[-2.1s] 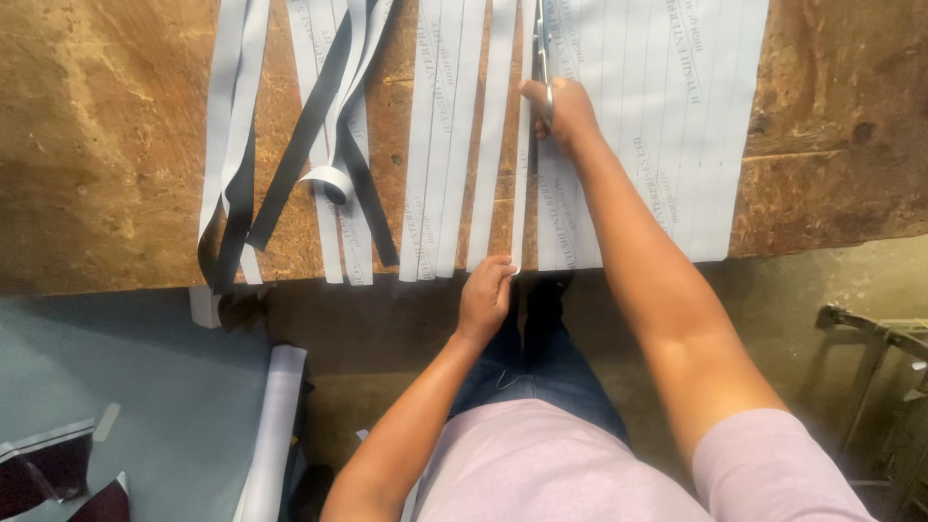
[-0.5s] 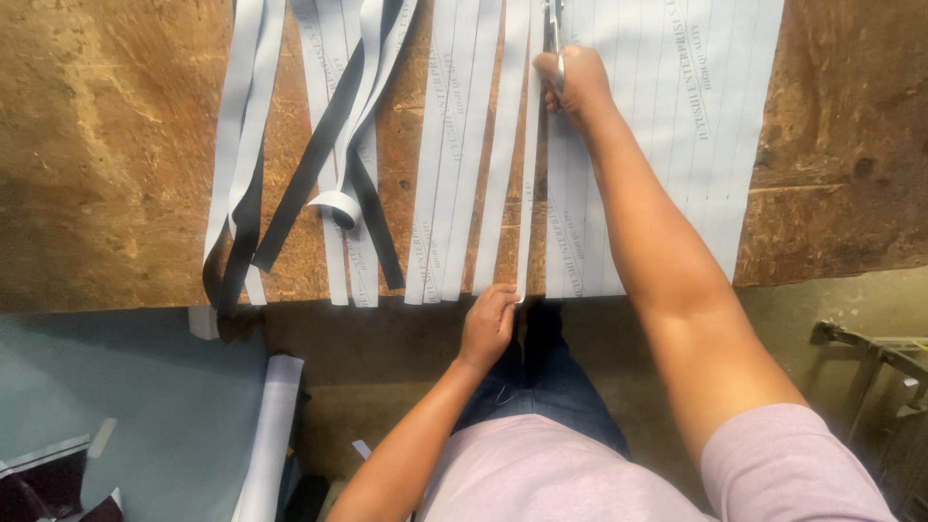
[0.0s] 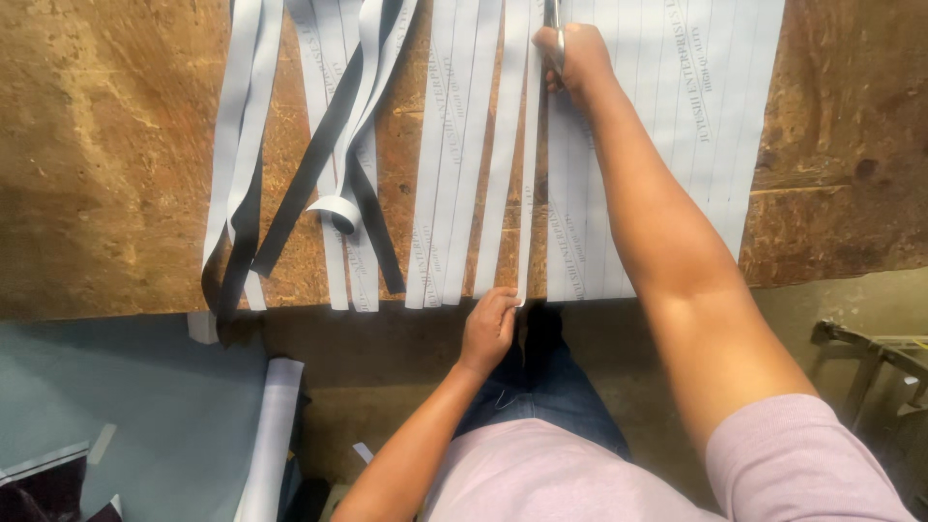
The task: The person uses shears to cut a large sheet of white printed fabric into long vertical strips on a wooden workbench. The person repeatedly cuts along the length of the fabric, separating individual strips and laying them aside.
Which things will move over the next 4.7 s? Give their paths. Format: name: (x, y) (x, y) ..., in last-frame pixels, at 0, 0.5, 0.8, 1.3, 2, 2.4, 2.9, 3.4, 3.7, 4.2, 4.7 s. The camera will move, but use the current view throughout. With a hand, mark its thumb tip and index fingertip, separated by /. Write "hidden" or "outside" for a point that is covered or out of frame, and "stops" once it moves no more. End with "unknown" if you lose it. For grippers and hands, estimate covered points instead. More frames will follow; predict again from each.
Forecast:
large metal shears: (557, 26) (562, 69) (583, 265) (601, 382) (571, 340) (573, 340) (572, 342) (576, 314) (575, 311) (579, 287) (579, 266)
large white printed fabric sheet: (670, 142) (670, 142) (670, 142) (670, 142) (643, 230) (641, 228) (639, 226) (637, 218) (654, 124) stops
long white fabric strip: (529, 157) (525, 165) (462, 206) (490, 286) stops
long white fabric strip: hidden hidden hidden hidden hidden hidden (562, 266) (562, 256) (563, 250) (562, 217) (564, 194)
left hand: (509, 307)/(518, 303) (446, 290)/(452, 281) (429, 297)/(421, 285) (558, 296)/(558, 296) (573, 303)/(570, 302) (570, 303)/(566, 304) (562, 301)/(559, 306) stops
right hand: (538, 39)/(549, 53) (547, 94)/(557, 109) (579, 315)/(585, 331) (607, 430)/(605, 431) (558, 385)/(563, 386) (560, 381)/(567, 388) (558, 378)/(569, 393) (556, 349)/(568, 364) (554, 349)/(569, 365) (556, 324)/(571, 339) (559, 301)/(572, 320)

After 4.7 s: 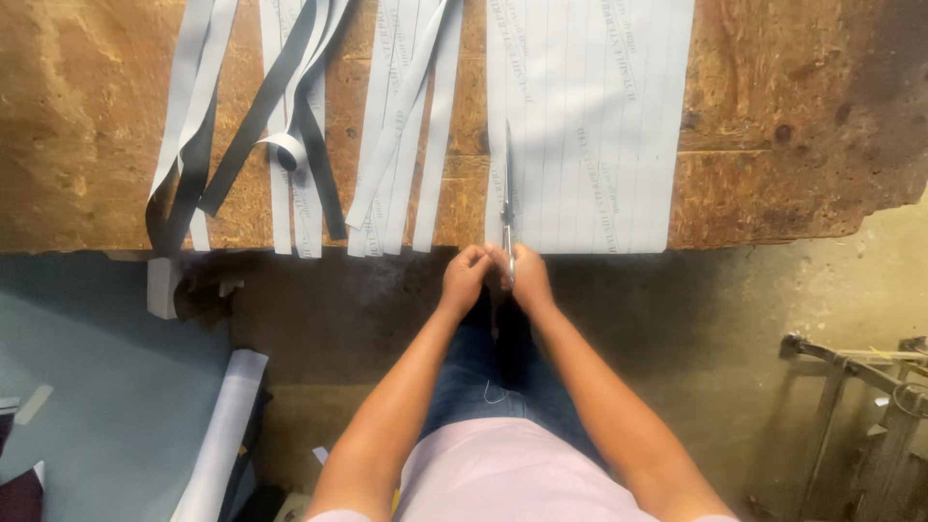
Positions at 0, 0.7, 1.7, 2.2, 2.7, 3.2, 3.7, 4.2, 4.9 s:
large metal shears: (508, 212) (507, 176) (505, 133) (505, 97) (505, 55) (507, 31) (505, 16) outside outside
long white fabric strip: (496, 145) (497, 129) (495, 109) (494, 104) (497, 98) (495, 104) (494, 102) (493, 92) (494, 89)
right hand: (487, 245)/(502, 268) (482, 211)/(499, 237) (482, 172)/(499, 197) (482, 136)/(499, 161) (483, 98)/(496, 121) (486, 80)/(498, 100) (485, 65)/(495, 82) (485, 35)/(495, 53) (485, 9)/(494, 25)

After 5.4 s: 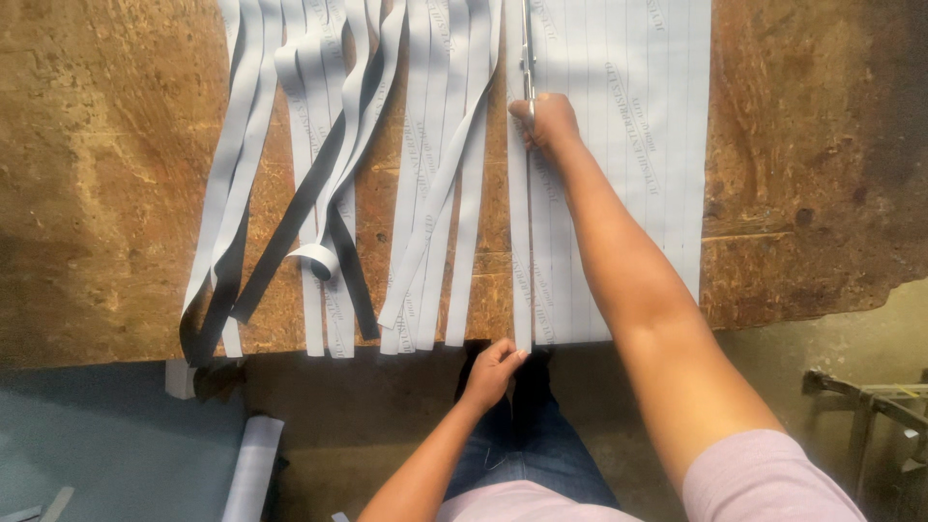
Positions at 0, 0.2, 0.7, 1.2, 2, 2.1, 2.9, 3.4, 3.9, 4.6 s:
large metal shears: (528, 61) (530, 66) (566, 315) (648, 414) (666, 428) (660, 421) (587, 423) (569, 397) (562, 383) (561, 385)
large white printed fabric sheet: (619, 165) (619, 165) (619, 165) (619, 165) (619, 165) (619, 165) (613, 252) (613, 239) (618, 255) (621, 248)
long white fabric strip: (518, 181) (519, 182) (487, 265) stops
left hand: (525, 351)/(519, 359) (522, 349)/(521, 361) (474, 363)/(476, 358) (563, 469)/(560, 455) (408, 444)/(366, 425) (421, 439)/(385, 419) (559, 335)/(555, 334) stops
right hand: (513, 109)/(522, 122) (517, 112)/(527, 121) (558, 363)/(566, 373) (655, 461)/(668, 458) (674, 476)/(682, 473) (665, 471)/(670, 466) (586, 471)/(587, 476) (560, 443)/(562, 446) (549, 425)/(555, 429) (550, 422)/(556, 431)

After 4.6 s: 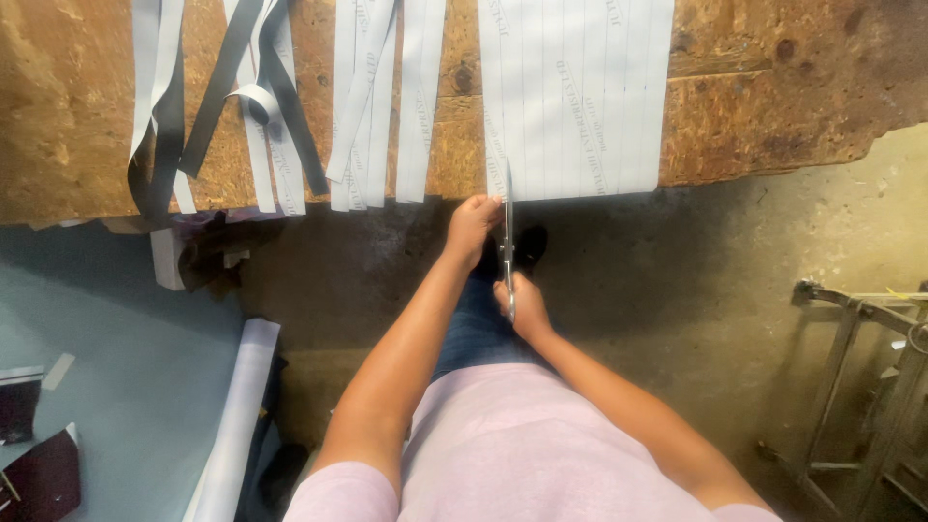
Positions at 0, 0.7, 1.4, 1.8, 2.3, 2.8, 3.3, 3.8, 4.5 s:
large metal shears: (508, 248) (508, 245) (506, 212) (506, 184) (506, 174) (504, 147) (503, 111) (501, 72) (500, 36)
large white printed fabric sheet: (574, 97) (575, 111) (593, 42) stops
long white fabric strip: hidden hidden (493, 131) (493, 123) (493, 117) (492, 105) (492, 89) (489, 61) (488, 55)
right hand: (494, 282)/(501, 293) (492, 280)/(502, 295) (485, 248)/(502, 265) (481, 219)/(498, 240) (481, 211)/(500, 230) (482, 182)/(497, 205) (481, 149)/(504, 176) (475, 115)/(497, 145) (473, 79)/(498, 111)

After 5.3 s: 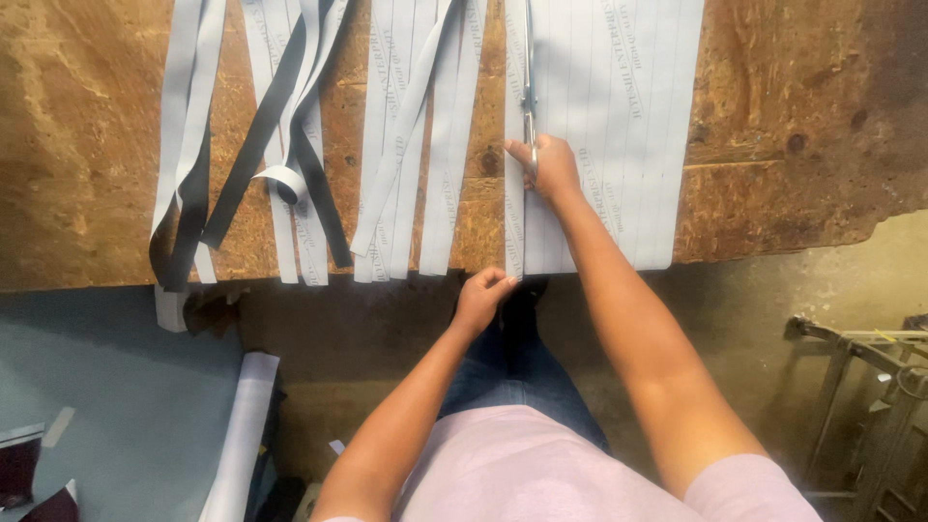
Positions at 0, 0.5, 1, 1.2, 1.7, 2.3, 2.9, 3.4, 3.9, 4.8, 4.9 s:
large metal shears: (529, 97) (528, 64) (529, 26) (527, 18) outside outside outside (562, 236) (582, 364) (552, 320) (552, 319)
large white printed fabric sheet: (610, 133) (610, 133) (610, 133) (610, 133) (610, 133) (610, 133) (610, 133) (610, 133) (610, 133) (598, 180) (598, 182)
long white fabric strip: (515, 136) (513, 138) (514, 119) (512, 113) (510, 95) (506, 79) (505, 86) (491, 156) (496, 218) stops
left hand: (514, 279)/(510, 280) (513, 279)/(508, 286) (511, 281)/(507, 288) (511, 279)/(507, 286) (510, 280)/(504, 288) (510, 280)/(504, 289) (508, 280)/(508, 288) (464, 282)/(466, 277) (541, 270)/(536, 265) (546, 271)/(542, 273) (546, 271)/(542, 273)
right hand: (506, 140)/(523, 161) (503, 96)/(528, 118) (505, 72)/(528, 88) (507, 65)/(522, 78) (508, 32)/(523, 48) (509, 14)/(521, 31) (509, 22)/(519, 32) (550, 280)/(566, 301) (585, 410)/(586, 410) (537, 361)/(543, 365) (538, 359)/(543, 363)

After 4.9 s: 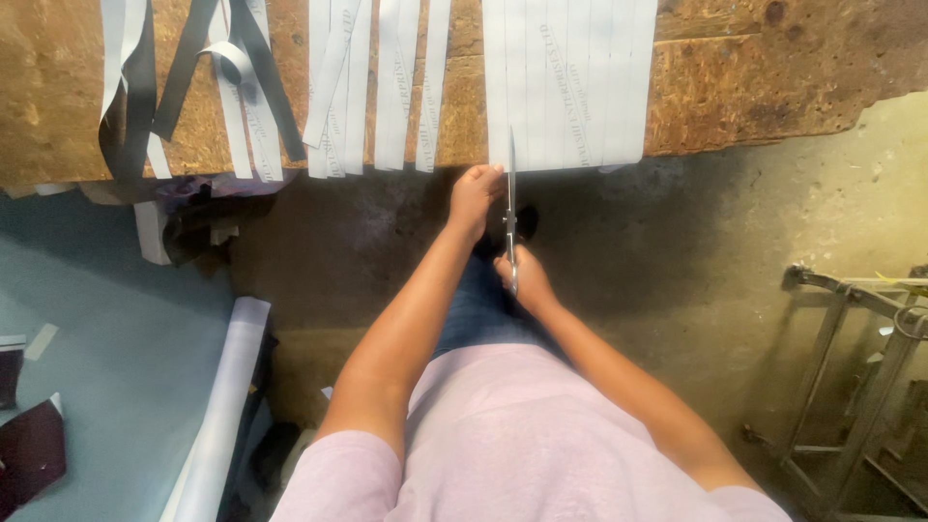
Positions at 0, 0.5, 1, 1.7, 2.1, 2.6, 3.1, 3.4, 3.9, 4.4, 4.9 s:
large metal shears: (510, 219) (509, 219) (507, 183) (506, 157) (505, 142) (506, 109) (504, 73) (502, 67) (497, 24) outside outside
long white fabric strip: hidden hidden (497, 103) (495, 98) (494, 90) (494, 77) (493, 46) (489, 20) outside stops
right hand: (495, 260)/(501, 266) (494, 256)/(502, 270) (485, 221)/(500, 236) (483, 194)/(499, 213) (481, 182)/(497, 201) (481, 148)/(500, 173) (479, 114)/(499, 141) (479, 108)/(499, 136) (470, 68)/(492, 97) (472, 37)/(495, 64) (470, 20)/(495, 49)

